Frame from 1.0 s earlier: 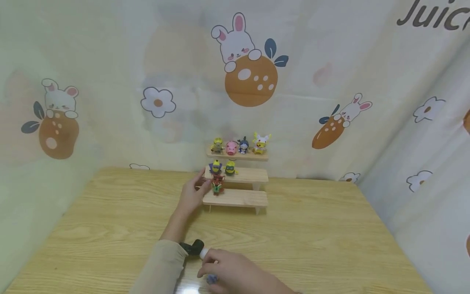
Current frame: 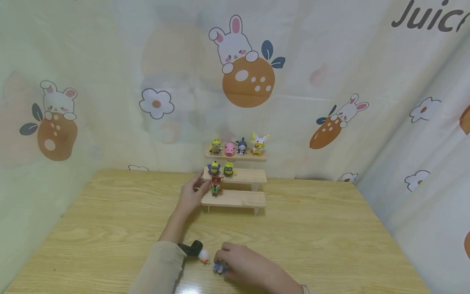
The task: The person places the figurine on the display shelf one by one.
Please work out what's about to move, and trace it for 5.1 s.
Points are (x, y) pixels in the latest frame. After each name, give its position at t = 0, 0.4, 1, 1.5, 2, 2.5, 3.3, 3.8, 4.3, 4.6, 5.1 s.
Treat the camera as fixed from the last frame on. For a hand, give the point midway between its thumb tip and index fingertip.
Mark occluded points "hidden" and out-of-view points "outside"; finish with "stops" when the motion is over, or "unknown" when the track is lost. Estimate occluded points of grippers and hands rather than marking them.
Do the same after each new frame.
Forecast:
small blue figurine: (220, 267) (230, 254) (236, 237) (237, 235) (240, 235) (242, 234) (252, 175) (244, 169) stops
right hand: (227, 265) (236, 253) (240, 237) (241, 234) (244, 233) (248, 230) (256, 174) (251, 167) stops

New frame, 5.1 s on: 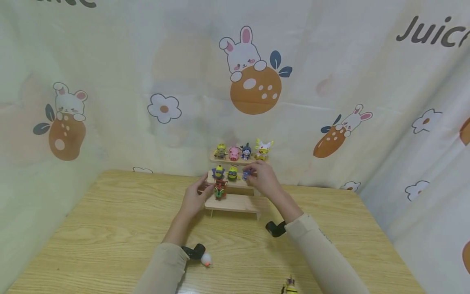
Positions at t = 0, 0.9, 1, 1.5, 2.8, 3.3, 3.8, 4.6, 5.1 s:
white chicken figurine: (206, 259) (206, 259) (206, 259) (207, 257) (239, 243) (247, 239) (248, 238) (248, 236) (256, 215)
right hand: (253, 174) (250, 185) (242, 199) (216, 253) (245, 241) (253, 236) (255, 233) (256, 230) (263, 210)

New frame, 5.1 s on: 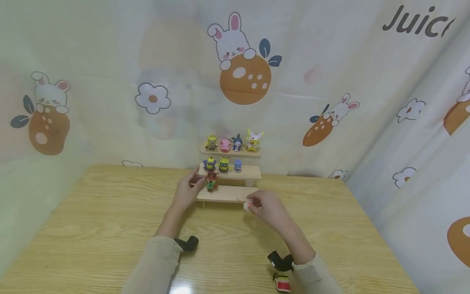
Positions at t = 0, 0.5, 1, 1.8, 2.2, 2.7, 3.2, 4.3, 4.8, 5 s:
white chicken figurine: (248, 205) (258, 167) (253, 166) stops
yellow and red figurine: (282, 283) (282, 283) (282, 283) (282, 283) (282, 283) (282, 283) (282, 283) (263, 255) (245, 236) (243, 233)
right hand: (254, 200) (262, 165) (258, 162) (258, 163) (260, 164) (273, 198) (278, 250) (260, 242) (246, 225) (245, 227)

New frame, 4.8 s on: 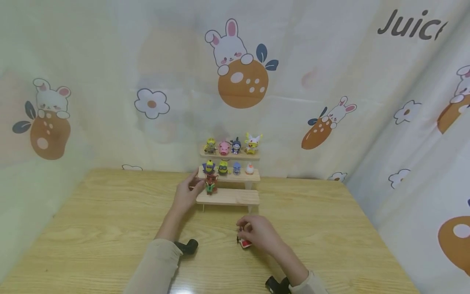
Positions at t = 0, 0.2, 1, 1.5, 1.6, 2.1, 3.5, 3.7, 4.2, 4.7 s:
yellow and red figurine: (245, 238) (242, 236) (241, 239) (244, 230) (246, 230) (252, 225) (246, 216) (241, 207) (228, 189) (224, 189)
right hand: (245, 228) (245, 230) (246, 239) (249, 229) (249, 228) (255, 222) (251, 212) (247, 203) (236, 185) (232, 184)

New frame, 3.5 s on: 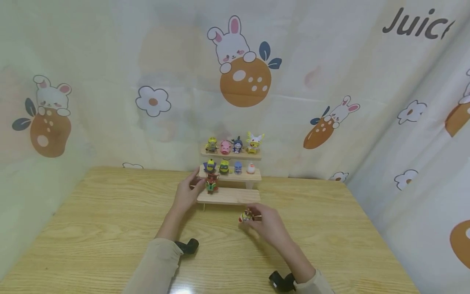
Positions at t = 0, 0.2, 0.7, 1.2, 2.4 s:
yellow and red figurine: (247, 216) (242, 206) (229, 189) (225, 188) hidden
right hand: (252, 212) (249, 202) (237, 184) (233, 183) unknown

